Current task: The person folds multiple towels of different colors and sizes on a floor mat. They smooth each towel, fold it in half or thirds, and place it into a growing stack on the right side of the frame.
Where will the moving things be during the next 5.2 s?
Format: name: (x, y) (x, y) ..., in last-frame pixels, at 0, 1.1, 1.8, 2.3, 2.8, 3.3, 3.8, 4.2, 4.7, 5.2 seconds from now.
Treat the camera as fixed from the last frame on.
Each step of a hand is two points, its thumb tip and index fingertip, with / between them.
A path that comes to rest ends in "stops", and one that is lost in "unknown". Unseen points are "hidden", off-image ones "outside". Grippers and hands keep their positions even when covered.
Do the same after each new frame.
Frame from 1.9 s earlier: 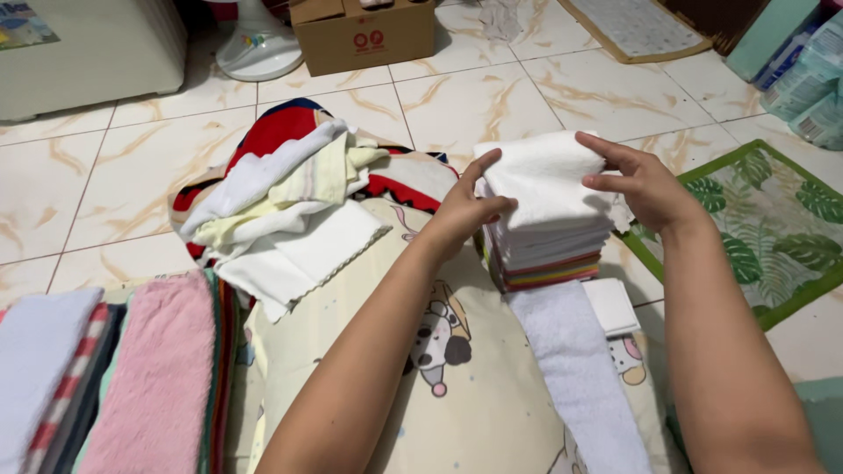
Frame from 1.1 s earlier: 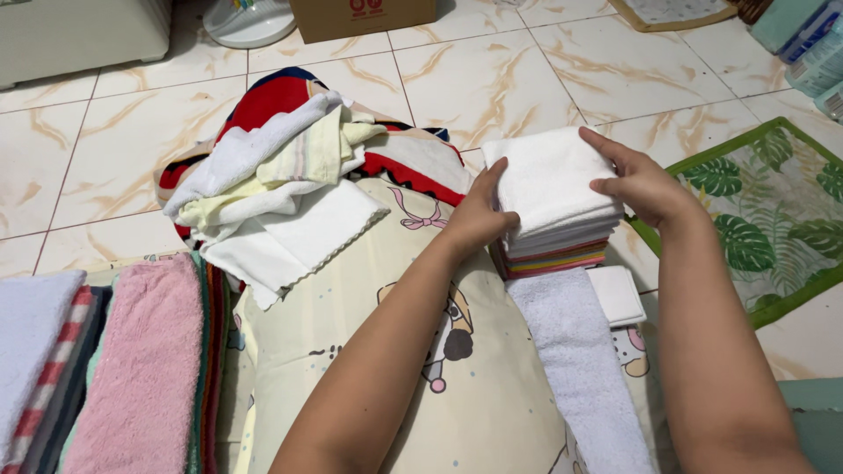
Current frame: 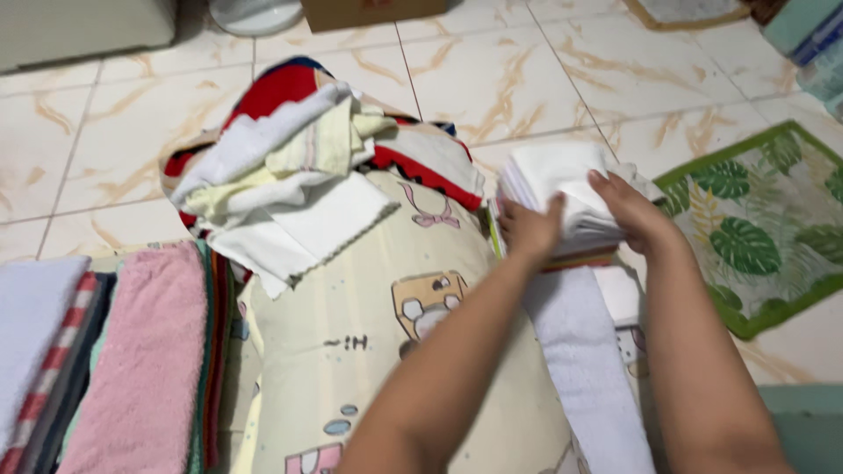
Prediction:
white square washcloth: (564, 182) (559, 209) stops
white scallop-edged towel: (308, 232) (308, 232) (288, 249) (297, 247) (334, 302) (355, 406) outside (283, 148) (341, 294) (378, 391)
left hand: (563, 193)/(500, 195) (529, 230)/(512, 203) (285, 284)/(255, 278) (249, 293)/(246, 280) (315, 364)/(276, 321) outside/(247, 323) outside (184, 265)/(187, 249) outside/(251, 459) outside
right hand: (592, 175)/(598, 175) (534, 185)/(547, 145) (340, 235)/(337, 230) (364, 205)/(365, 202) (323, 231)/(314, 222) (462, 173)/(428, 181) outside (453, 194)/(437, 182) (536, 386)/(487, 369) outside

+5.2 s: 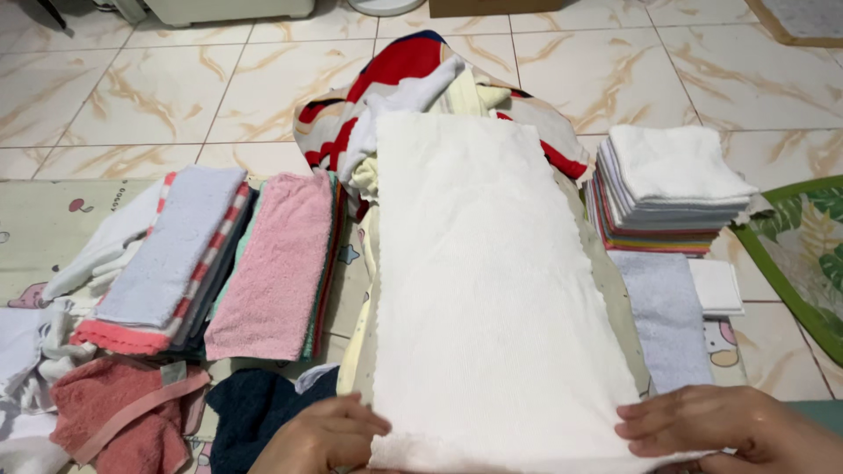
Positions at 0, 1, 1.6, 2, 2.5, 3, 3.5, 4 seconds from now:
white scallop-edged towel: (485, 283) (490, 252) (488, 255) (486, 246) (488, 248) (482, 252) (496, 301) (495, 269)
left hand: (392, 471)/(351, 458) (412, 327)/(396, 296) (408, 339)/(391, 292) (486, 323)/(476, 274) (461, 334)/(416, 274) (433, 368)/(447, 309) (369, 444)/(413, 379) (396, 284)/(400, 282)
right hand: (690, 450)/(642, 445) (611, 321)/(611, 267) (610, 326)/(605, 289) (510, 305)/(511, 252) (541, 327)/(556, 264) (579, 371)/(540, 301) (686, 430)/(605, 372) (612, 273)/(600, 264)

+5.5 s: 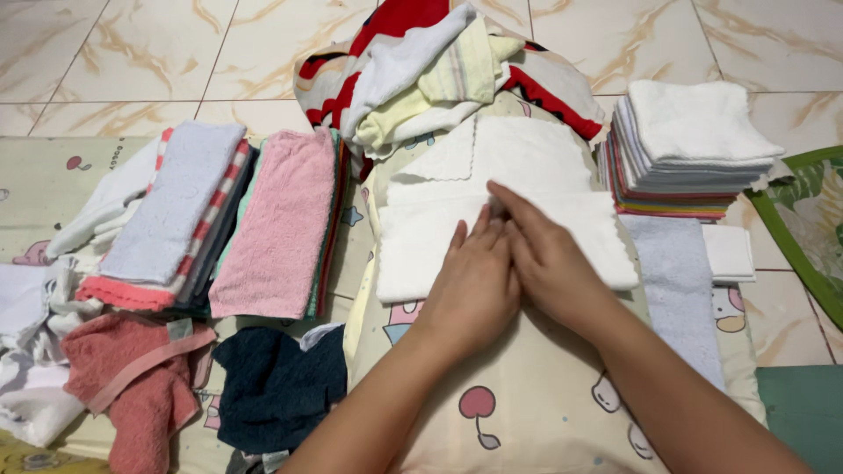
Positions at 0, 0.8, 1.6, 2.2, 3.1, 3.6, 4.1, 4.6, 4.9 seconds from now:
white scallop-edged towel: (498, 211) (493, 207) (492, 211) (506, 267) (500, 214) (501, 210) (510, 216) (520, 221) (581, 215)
left hand: (510, 257)/(507, 220) (457, 173)/(429, 141) (406, 296)/(421, 245) (375, 354)/(393, 315) (401, 199)/(381, 192) (459, 200)/(461, 178) (458, 210)/(442, 172) (417, 230)/(372, 192) (449, 197)/(464, 181)
right hand: (520, 240)/(507, 185) (568, 240)/(586, 200) (601, 291)/(565, 237) (675, 342)/(636, 316) (604, 194)/(596, 191) (558, 182)/(551, 150) (558, 215)/(575, 180) (594, 218)/(610, 165) (652, 242)/(647, 200)

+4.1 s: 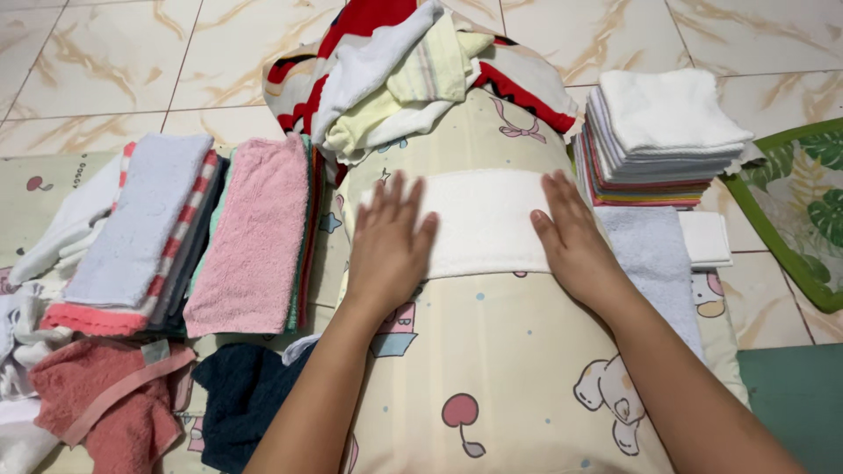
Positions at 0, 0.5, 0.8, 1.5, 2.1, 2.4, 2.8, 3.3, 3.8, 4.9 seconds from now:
white scallop-edged towel: (482, 222) (498, 228) (570, 220) (712, 296) (692, 289) (693, 272) (619, 273) stops
pale yellow striped towel: (424, 72) (424, 72) (424, 72) (424, 72) (424, 72) (424, 72) (424, 72) (417, 64) (434, 54) (448, 278)
left hand: (433, 216)/(415, 177) (392, 239)/(345, 201) (421, 204)/(436, 187) (655, 218)/(676, 222) (643, 230)/(664, 220) (632, 232)/(653, 212) (526, 245)/(511, 198) (379, 112)/(377, 101) outside/(403, 3) (367, 326)/(395, 317)
right hand: (534, 215)/(550, 177) (569, 216)/(584, 161) (628, 238)/(621, 195) (677, 408)/(716, 370) (677, 366)/(689, 328) (647, 355)/(624, 291) (556, 245)/(550, 210) (445, 245)/(434, 210) (468, 218)/(465, 187) (597, 384)/(569, 394)

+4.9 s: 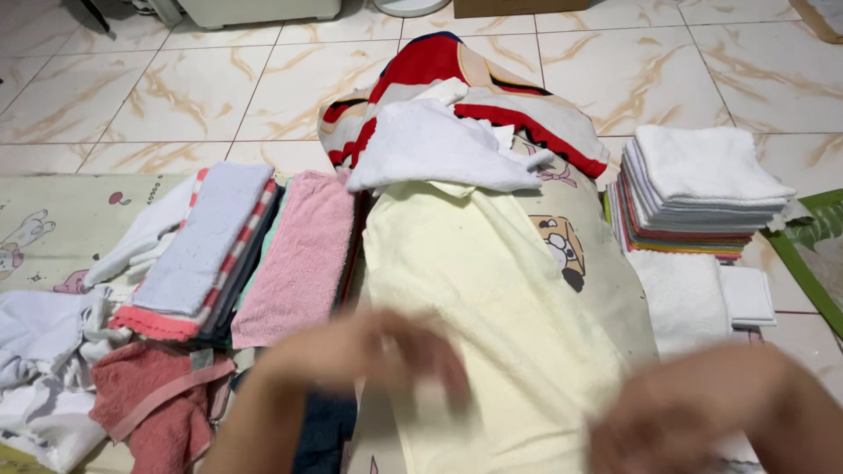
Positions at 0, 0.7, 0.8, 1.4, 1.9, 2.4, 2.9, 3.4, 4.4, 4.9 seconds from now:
pale yellow striped towel: (487, 323) (498, 315) (497, 316) (506, 284) (511, 292) (489, 286) (494, 281) (504, 288) (502, 254) (508, 260)
pale lavender-white towel: (435, 147) (412, 119) (441, 115) stops
left hand: (414, 359)/(438, 354) (360, 223)/(342, 220) (355, 220)/(349, 217) (359, 133)/(355, 129) (462, 180)/(441, 146) (446, 320)/(436, 268) (408, 447)/(439, 397) (361, 462)/(409, 439) (403, 327)/(381, 296) (407, 342)/(383, 308)
right hand: (637, 441)/(607, 450) (466, 137)/(469, 114) (468, 174)/(473, 156) (521, 116)/(522, 111) (512, 163)/(513, 134) (537, 320)/(522, 268) (633, 445)/(589, 379) (709, 451)/(646, 421) (625, 321)/(631, 288) (642, 331)/(654, 291)

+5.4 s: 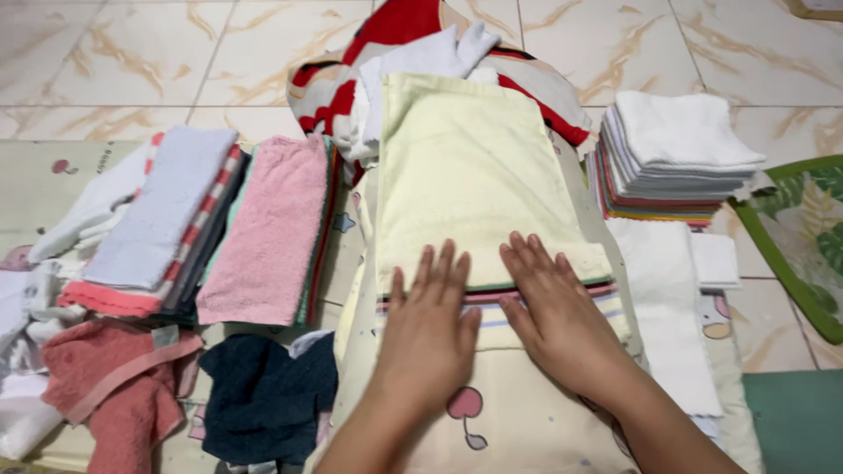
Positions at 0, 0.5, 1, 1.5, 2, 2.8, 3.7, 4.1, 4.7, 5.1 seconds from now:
pale yellow striped towel: (481, 211) (477, 216) (480, 218) (496, 242) (496, 223) (494, 232) (501, 226) (496, 226) (498, 228) (496, 233)
left hand: (479, 312)/(460, 253) (449, 371)/(423, 261) (368, 325)/(405, 270) (355, 335)/(380, 308) (394, 232)/(383, 235) (392, 230)/(376, 238) (397, 224)/(384, 232) (404, 228)/(384, 234) (400, 235)/(384, 245) (391, 234)/(366, 224)
right hand: (503, 302)/(505, 247) (547, 350)/(535, 272) (586, 318)/(571, 260) (661, 338)/(627, 310) (599, 233)/(593, 225) (610, 239)/(613, 239) (613, 234)/(618, 232) (614, 261)/(600, 265) (619, 288)/(612, 283) (620, 275)/(636, 261)

